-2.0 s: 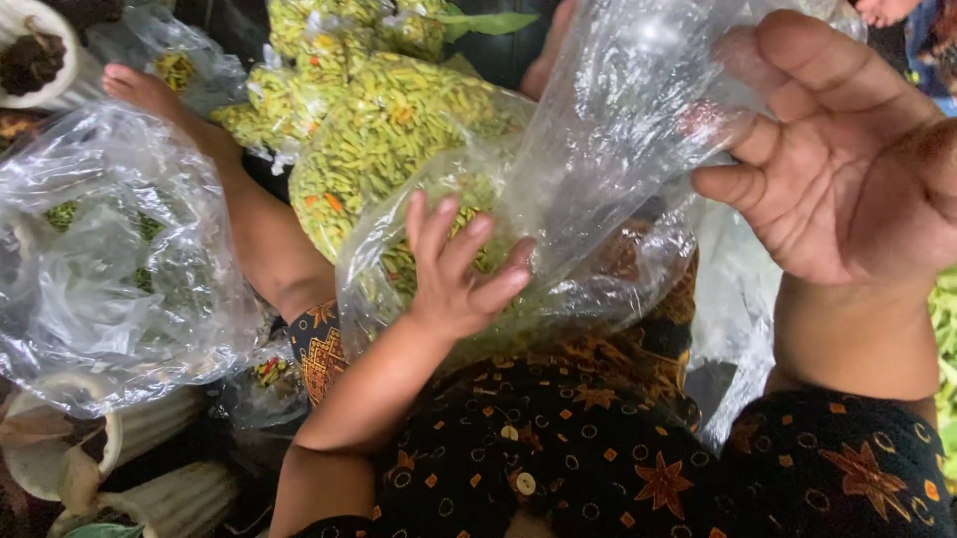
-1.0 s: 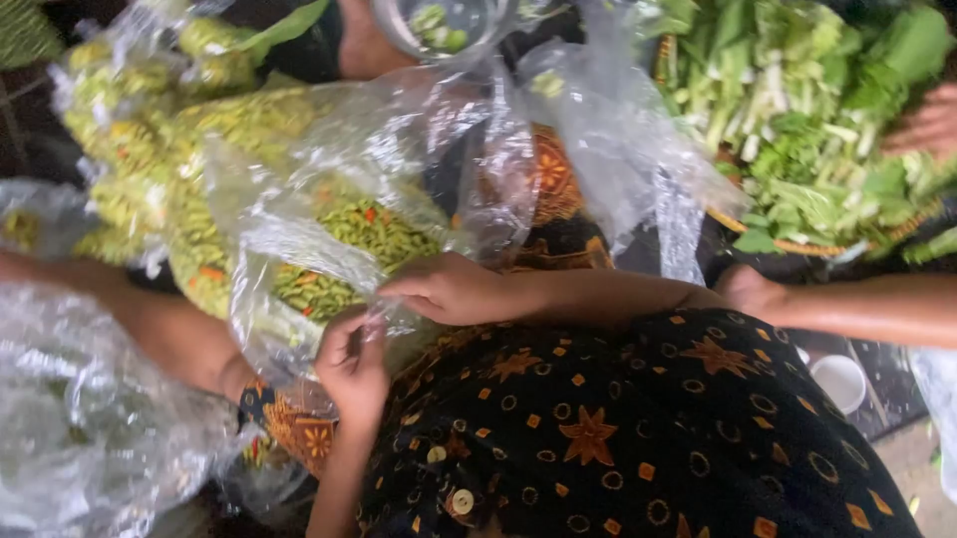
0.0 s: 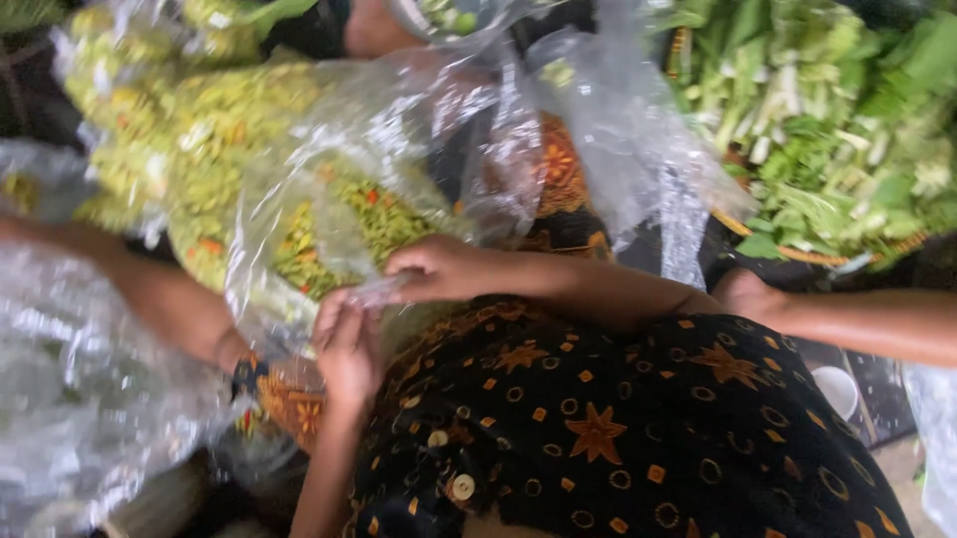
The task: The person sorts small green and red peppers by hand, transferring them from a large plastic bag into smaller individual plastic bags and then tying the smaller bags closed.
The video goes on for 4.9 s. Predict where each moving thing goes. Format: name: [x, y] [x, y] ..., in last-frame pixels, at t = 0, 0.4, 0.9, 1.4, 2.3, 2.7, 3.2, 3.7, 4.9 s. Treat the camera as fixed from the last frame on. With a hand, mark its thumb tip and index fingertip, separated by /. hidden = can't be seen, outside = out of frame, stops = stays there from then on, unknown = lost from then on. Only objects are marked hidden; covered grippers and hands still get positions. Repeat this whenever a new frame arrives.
small clear plastic bag: [356, 262] [357, 268] [358, 285] [408, 328] [414, 338] [417, 332] [378, 303] [308, 286] [344, 278]
large plastic bag of peppers: [329, 194] [329, 194] [329, 194] [353, 230] [333, 235] stops
left hand: [356, 298]/[361, 293] [358, 290]/[357, 281] [391, 302]/[335, 259] [405, 362]/[406, 338] [404, 362]/[413, 354] [412, 356]/[416, 343] [382, 330]/[378, 298] [334, 291]/[305, 285] [389, 282]/[360, 268]
right hand: [391, 296]/[382, 288] [393, 284]/[374, 277] [375, 285]/[361, 283] [470, 270]/[441, 270] [436, 270]/[434, 261] [383, 270]/[364, 241] [375, 186]/[353, 166] [315, 203]/[338, 208] [344, 299]/[313, 283]

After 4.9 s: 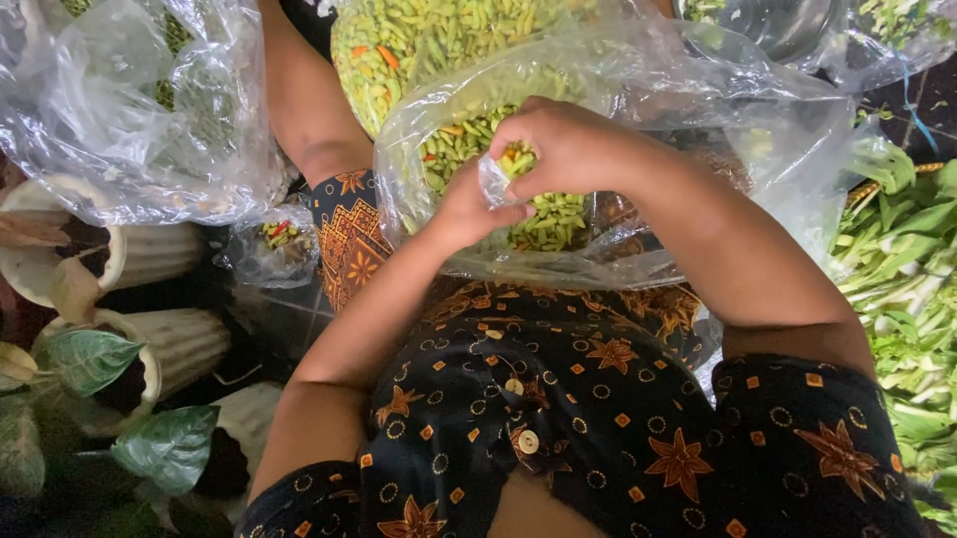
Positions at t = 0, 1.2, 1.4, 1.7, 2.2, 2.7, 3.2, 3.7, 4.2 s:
handful of green peppers: [516, 158] [500, 180] hidden hidden hidden hidden hidden hidden hidden
handful of green peppers: hidden hidden hidden hidden [572, 120] [511, 169] hidden hidden hidden
handful of green peppers: hidden hidden hidden hidden hidden hidden hidden [564, 169] [522, 162]
left hand: [534, 208]/[522, 178] [514, 203]/[491, 123] [512, 201]/[489, 128] [512, 203]/[492, 128] [530, 210]/[524, 138] [525, 206]/[495, 112] [523, 213]/[494, 121] [524, 215]/[511, 129] [530, 211]/[506, 118]
right hand: [519, 195]/[495, 162] [530, 142]/[522, 138] [536, 158]/[526, 147] [533, 229]/[517, 191] [553, 155]/[548, 138] [541, 133]/[533, 136] [543, 227]/[515, 194] [559, 190]/[553, 156] [530, 180]/[508, 159]

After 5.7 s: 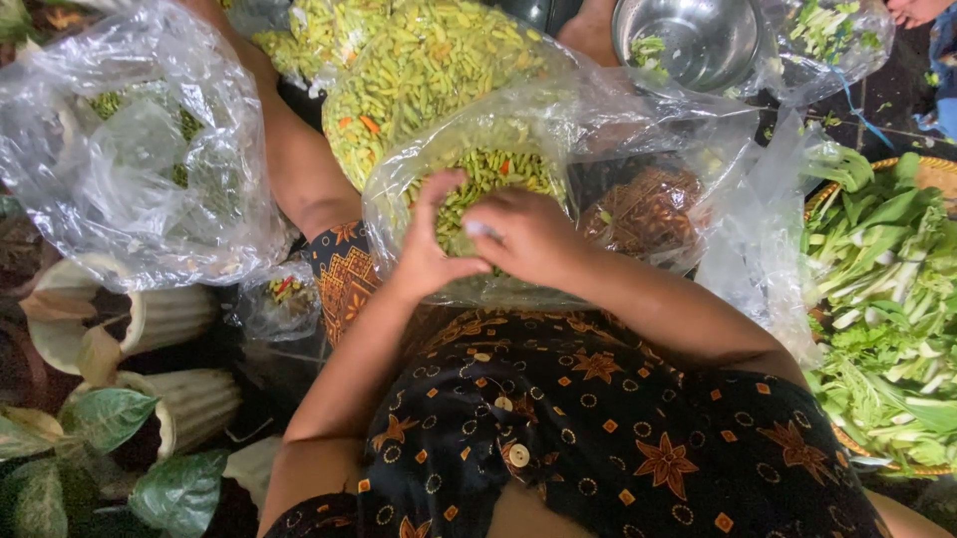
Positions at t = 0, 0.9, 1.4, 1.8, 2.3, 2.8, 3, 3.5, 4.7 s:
small clear plastic bag: [467, 227] [515, 243] [542, 214] [515, 252] [498, 204] [503, 217] [502, 215] [492, 241] hidden
left hand: [499, 257]/[450, 173] [499, 252]/[499, 254] [489, 183]/[495, 181] [502, 214]/[510, 195] [499, 214]/[506, 202] [503, 224]/[514, 222] [501, 221]/[511, 220] [489, 224]/[492, 223] outside
right hand: [472, 237]/[466, 227] [550, 231]/[539, 229] [514, 221]/[500, 234] [513, 211]/[519, 202] [494, 227]/[499, 220] [512, 213]/[511, 211] [505, 216]/[514, 209] [505, 226]/[508, 234] [588, 229]/[583, 213]

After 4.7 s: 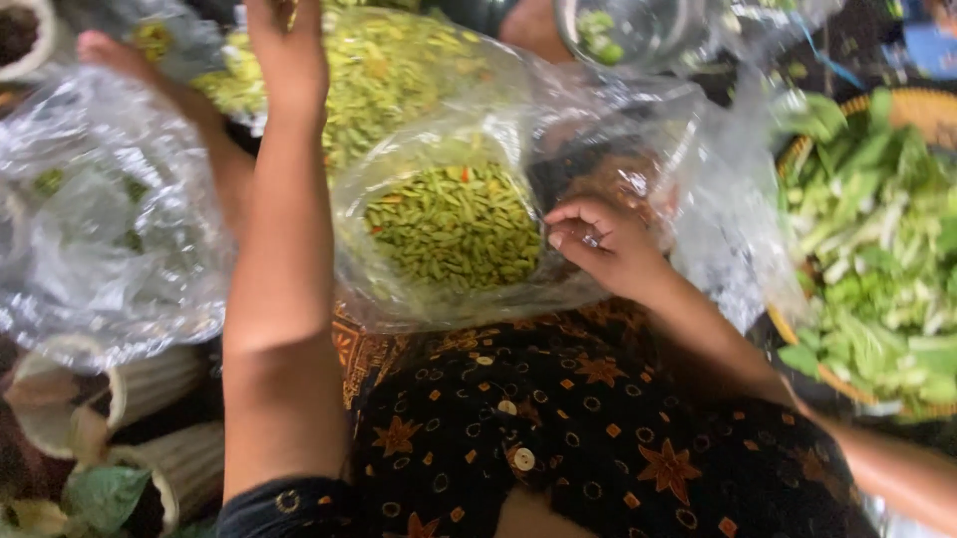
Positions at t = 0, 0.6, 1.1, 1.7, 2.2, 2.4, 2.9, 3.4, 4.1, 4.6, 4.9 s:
small clear plastic bag: hidden hidden [765, 143] [455, 236] [443, 187] [412, 208] [430, 199] [426, 173] [476, 204] [488, 225] [477, 232]
left hand: outside [512, 304]/[525, 285] [556, 296]/[559, 229] [418, 227]/[415, 237] [398, 239]/[355, 241] [524, 288]/[513, 272] [481, 274]/[477, 276] [472, 264]/[482, 265] [494, 273]/[490, 268] [473, 261]/[468, 251] [456, 253]/[455, 245]
right hand: [553, 237]/[546, 221] [688, 190]/[726, 168] [722, 200]/[719, 201] [523, 266]/[516, 254] [533, 225]/[545, 209] [480, 261]/[492, 236] [506, 262]/[508, 259] [511, 248]/[512, 238] [524, 253]/[521, 259] [509, 245]/[507, 253] [499, 153]/[488, 119]

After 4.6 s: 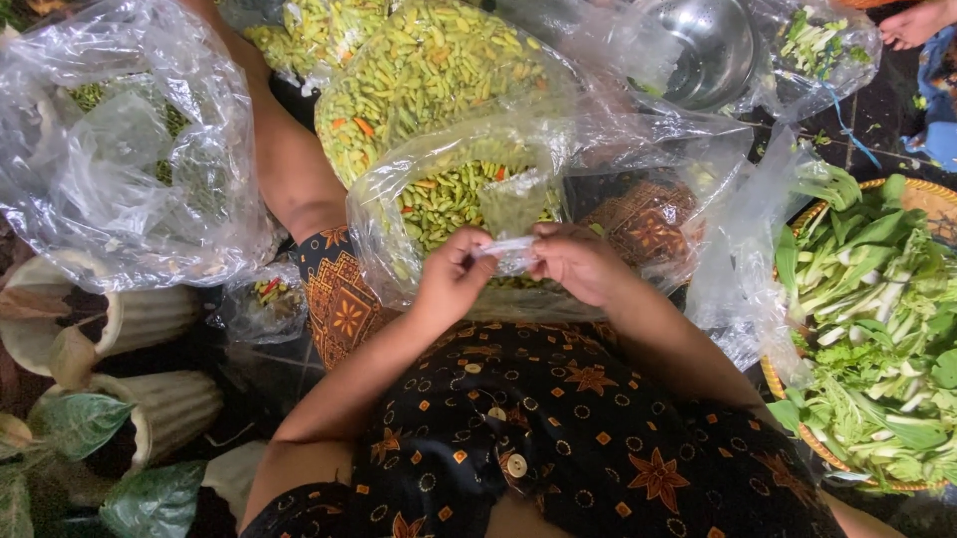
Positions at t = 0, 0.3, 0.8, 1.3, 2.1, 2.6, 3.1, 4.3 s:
small clear plastic bag: [516, 224] [500, 231] [505, 229] [486, 229] [482, 212] [474, 211] [455, 253] [440, 239]
empty clear plastic bag: [616, 45] [616, 45] [616, 45] outside [771, 239] [829, 283] stops
left hand: [494, 256]/[492, 246] [475, 247]/[476, 239] [474, 251]/[476, 251] [474, 245]/[471, 240] [461, 223]/[467, 223] [469, 241]/[471, 237] [442, 265]/[449, 227] [472, 275]/[451, 203]
right hand: [533, 247]/[529, 254] [549, 154]/[547, 119] [553, 36]/outside [576, 46]/outside [759, 192]/[791, 154] [492, 240]/[488, 238] [480, 267]/[467, 265] [479, 259]/[466, 230]

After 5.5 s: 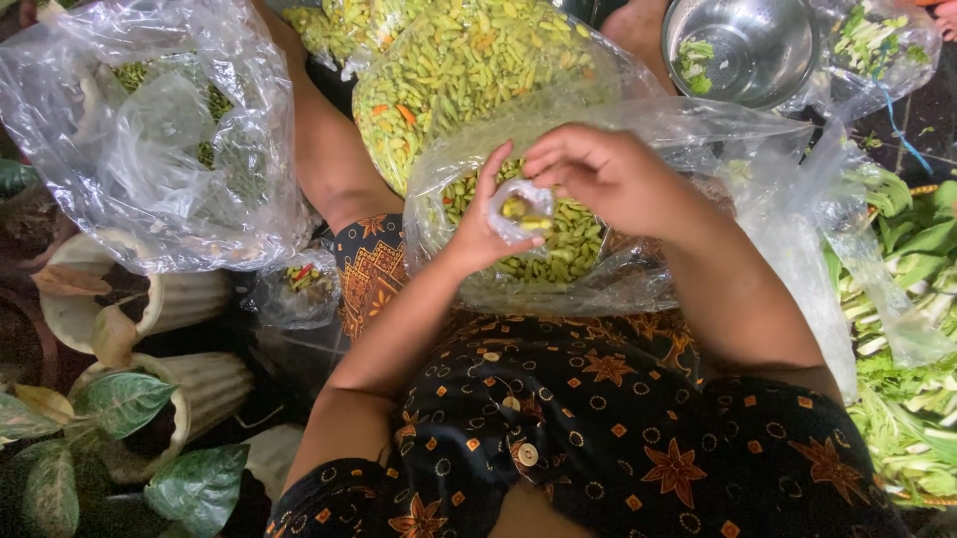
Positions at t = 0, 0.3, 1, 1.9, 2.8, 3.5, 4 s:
small clear plastic bag: [520, 211] [490, 220] [498, 222] [498, 217] [509, 223] [517, 214] [526, 218]
left hand: [543, 243]/[506, 145] [520, 246]/[474, 164] [525, 249]/[485, 172] [526, 236]/[478, 165] [533, 243]/[497, 171] [536, 240]/[495, 157] [534, 238]/[497, 177]
right hand: [563, 168]/[526, 155] [537, 283]/[527, 230] [556, 235]/[544, 212] [542, 185]/[529, 183] [560, 216]/[553, 197] [547, 193]/[535, 185] [542, 202]/[537, 191]

